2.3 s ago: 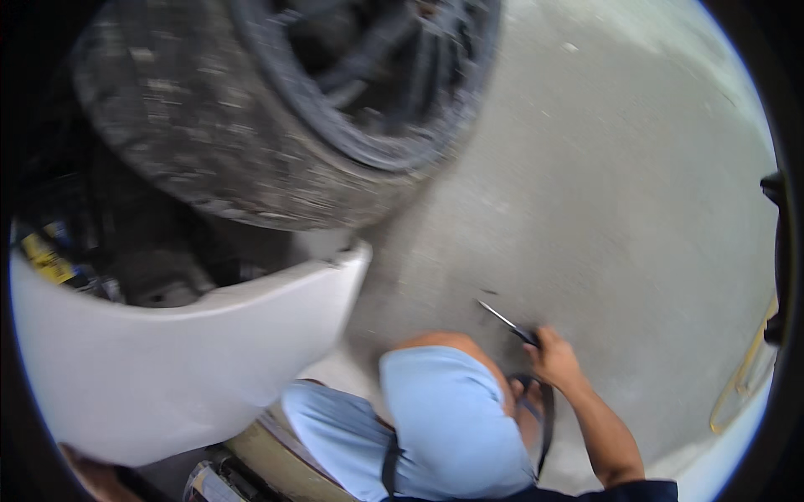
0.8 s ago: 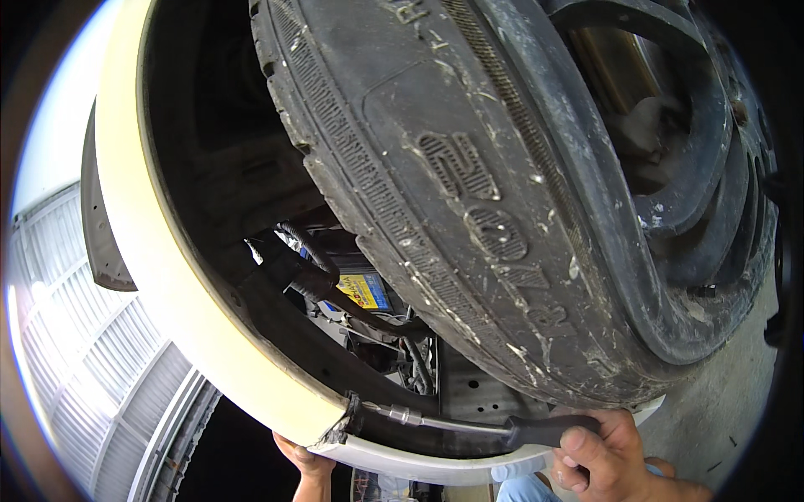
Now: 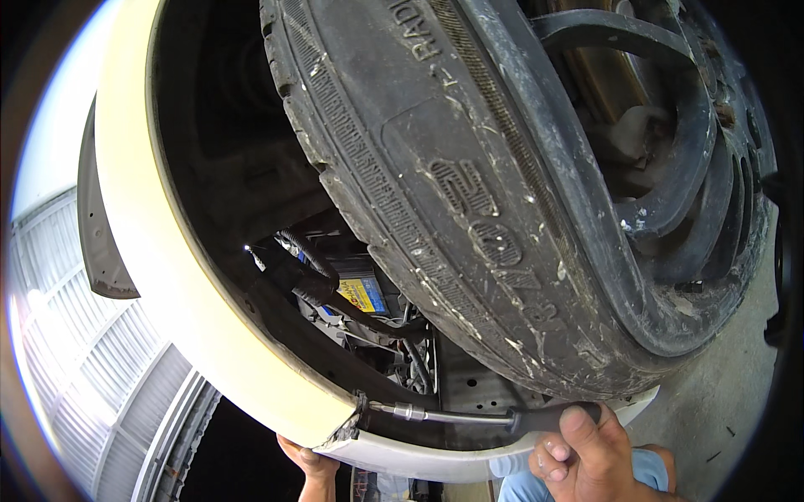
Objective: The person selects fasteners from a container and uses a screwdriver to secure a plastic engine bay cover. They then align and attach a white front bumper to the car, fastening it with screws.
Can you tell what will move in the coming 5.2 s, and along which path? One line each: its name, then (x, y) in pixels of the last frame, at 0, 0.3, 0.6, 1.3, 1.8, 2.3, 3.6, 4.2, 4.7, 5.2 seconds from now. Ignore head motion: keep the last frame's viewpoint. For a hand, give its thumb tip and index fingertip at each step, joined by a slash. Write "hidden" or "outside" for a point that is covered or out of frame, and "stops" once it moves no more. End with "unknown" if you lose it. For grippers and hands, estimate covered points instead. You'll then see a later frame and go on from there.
black-handled screwdriver: (487, 419) (487, 414) (484, 420) (491, 414) (493, 411) (496, 399) (500, 375) (490, 376) (482, 378) (481, 377)
white front bumper: (427, 462) (428, 460) (423, 458) (432, 448) (435, 443) (437, 439) (441, 458) (444, 451) (456, 434) (448, 420)
left hand: (306, 454)/(294, 403) (308, 454)/(298, 403) (310, 452)/(301, 399) (314, 447)/(304, 394) (314, 443)/(304, 394) (321, 441)/(306, 392) (451, 400)/(368, 337) (451, 394)/(357, 334) (451, 395)/(363, 345) (455, 407)/(357, 350)
right hand: (570, 411)/(555, 431) (570, 406)/(571, 443) (566, 430)/(548, 408) (570, 412)/(546, 415) (591, 394)/(558, 416) (576, 388)/(560, 408) (563, 371)/(538, 393) (568, 369)/(546, 391) (554, 365)/(533, 391) (546, 383)/(528, 368)

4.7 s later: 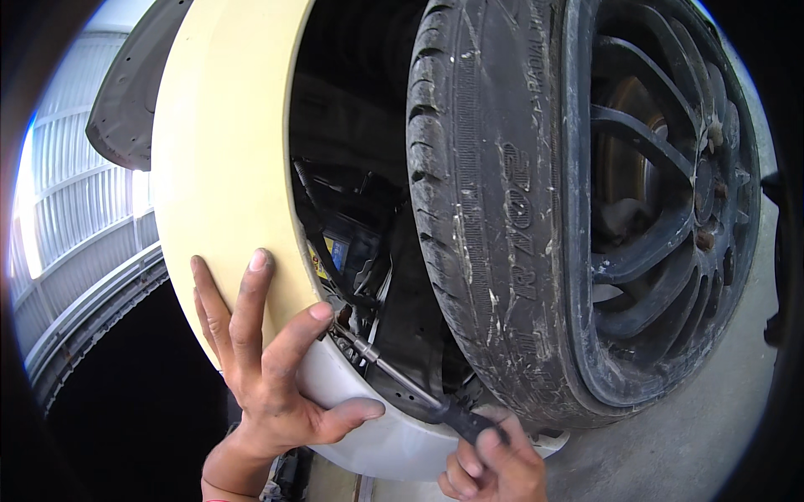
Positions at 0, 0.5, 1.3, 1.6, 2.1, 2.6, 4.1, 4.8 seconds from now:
black-handled screwdriver: (425, 397) (420, 395) (439, 395) (425, 387) (428, 391) (426, 382) stops
white front bumper: (383, 446) (382, 431) (424, 441) (387, 441) (394, 435) (396, 435) (391, 421) (391, 415)
left hand: (389, 401)/(320, 306) (389, 416)/(313, 308) (413, 393)/(344, 308) (379, 372)/(324, 303) (381, 394)/(343, 314) (386, 391)/(341, 305) (390, 381)/(339, 298) (384, 372)/(336, 308)
right hand: (505, 410)/(473, 429) (488, 425)/(471, 404) (494, 418)/(481, 413) (494, 402)/(458, 409) (493, 411)/(460, 412) (490, 399)/(463, 402) (461, 404)/(457, 391) (484, 397)/(450, 399)

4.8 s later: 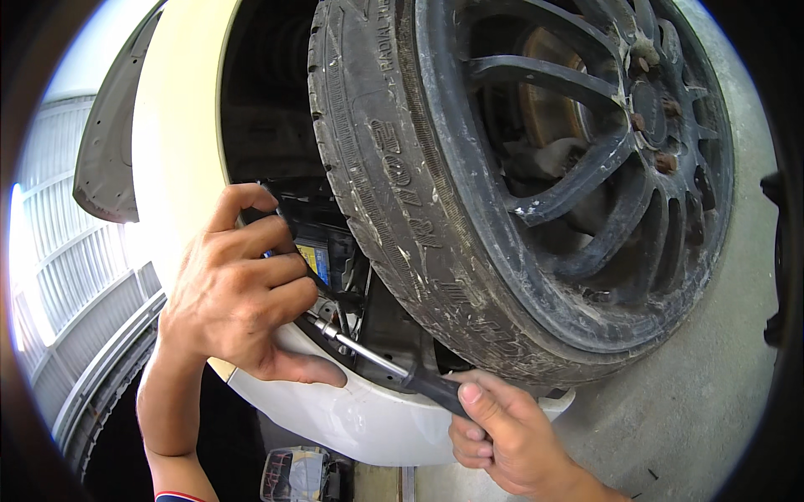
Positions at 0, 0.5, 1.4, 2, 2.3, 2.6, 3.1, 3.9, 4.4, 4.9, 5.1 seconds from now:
black-handled screwdriver: (400, 371) (396, 368) (406, 367) (428, 377) (424, 370) (431, 375) (430, 375) (444, 379) (451, 410) (586, 455) (629, 466)
white front bumper: (358, 420) (355, 417) (298, 391) stops
left hand: (343, 373)/(274, 309) (347, 365)/(285, 301) (364, 357)/(347, 326) (393, 363)/(392, 354) (401, 371)/(399, 355) (398, 374)/(389, 365) (395, 371)/(389, 359) (412, 361)/(403, 353) (437, 381)/(430, 370) (567, 497)/(575, 481) (642, 500)/(662, 485)
right hand: (470, 387)/(434, 394) (481, 360)/(440, 387) (456, 372)/(441, 368) (492, 366)/(471, 389) (481, 377)/(469, 361) (495, 370)/(468, 388) (482, 385)/(468, 372) (496, 374)/(478, 372) (544, 411)/(537, 388) (581, 460)/(550, 449) (691, 418)/(677, 425)

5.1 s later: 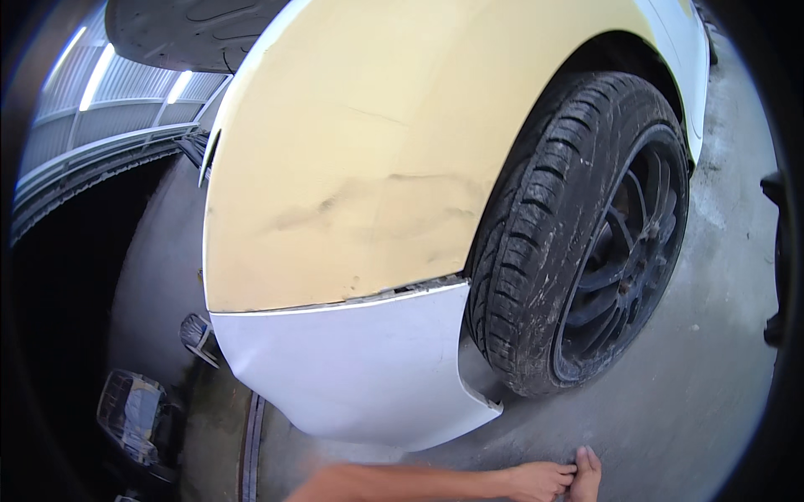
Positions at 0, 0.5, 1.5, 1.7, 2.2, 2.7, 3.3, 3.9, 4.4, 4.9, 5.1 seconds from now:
black-handled screwdriver: (563, 455) (596, 481) stops
white front bumper: (352, 370) (349, 367) (369, 356) (367, 358) (374, 358) (380, 350) (377, 353) (374, 348) (357, 347) (347, 351) (341, 351)
left hand: outside/(555, 495) (241, 289)/(182, 215) (236, 327)/(177, 224) (232, 329)/(173, 226) (239, 336)/(179, 228) (234, 326)/(171, 221) (250, 322)/(191, 219) (249, 320)/(192, 222) (257, 328)/(201, 226) (265, 329)/(213, 225) (268, 333)/(219, 225)
right hand: (581, 450)/(567, 455) (553, 416)/(579, 393) (437, 317)/(436, 324) (438, 313)/(439, 296) (436, 328)/(448, 288) (448, 310)/(455, 278) (452, 308)/(460, 282) (458, 291)/(464, 270) (468, 302)/(465, 285) (458, 279)/(440, 259) (456, 281)/(440, 257)

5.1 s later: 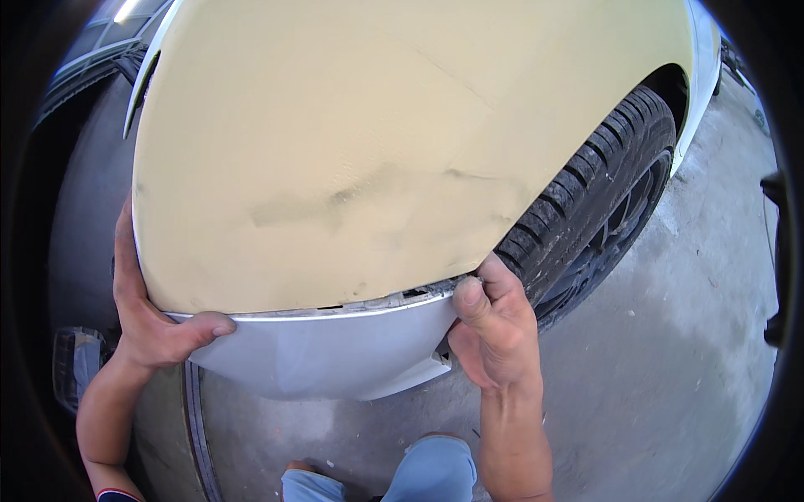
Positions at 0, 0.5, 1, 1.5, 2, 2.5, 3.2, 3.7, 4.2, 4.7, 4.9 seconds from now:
white front bumper: (327, 351) (334, 351) (358, 345) (332, 346) (303, 369) (275, 387) (268, 384) (257, 392) (262, 377) (252, 397) (287, 383)
left hand: (227, 324)/(151, 181) (231, 320)/(145, 175) (209, 315)/(121, 182) (227, 305)/(139, 176) (259, 300)/(144, 188) (269, 302)/(153, 191) (275, 306)/(155, 193) (279, 311)/(161, 196) (276, 310)/(159, 197) (277, 307)/(163, 193) (283, 316)/(175, 200)
right hand: (469, 283)/(434, 233) (468, 267)/(440, 235) (472, 289)/(440, 273) (475, 271)/(448, 301) outside/(465, 469) unknown

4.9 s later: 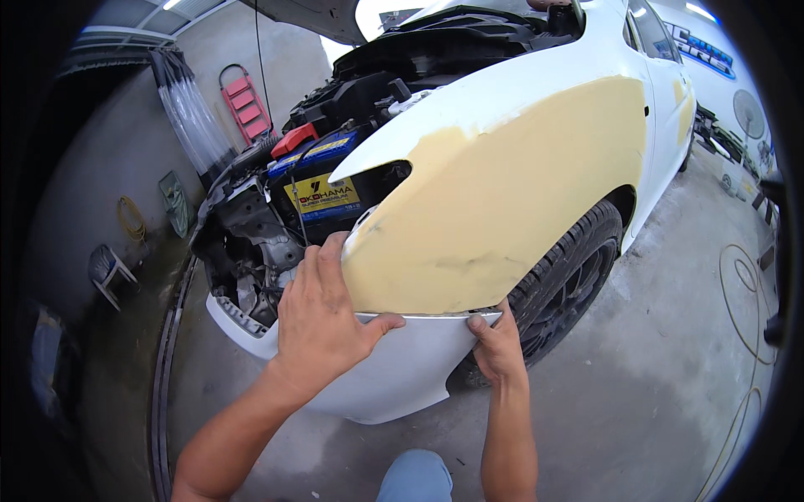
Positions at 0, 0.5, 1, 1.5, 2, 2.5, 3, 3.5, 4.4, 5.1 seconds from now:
white front bumper: (377, 373) (391, 364) (315, 383) (311, 382) (277, 355) (267, 348) (264, 353) (337, 363) (446, 332) (459, 330)
left hand: (393, 323)/(339, 236) (388, 324)/(334, 243) (275, 348)/(240, 268) (369, 317)/(361, 271) (372, 318)/(381, 270) (340, 279)/(372, 287) (333, 278)/(353, 258) (400, 346)/(352, 299) (471, 300)/(496, 274) (455, 324)/(478, 285)
right hand: (480, 321)/(479, 289) (470, 317)/(476, 287) (527, 382)/(521, 372) outside/(537, 500) outside unknown

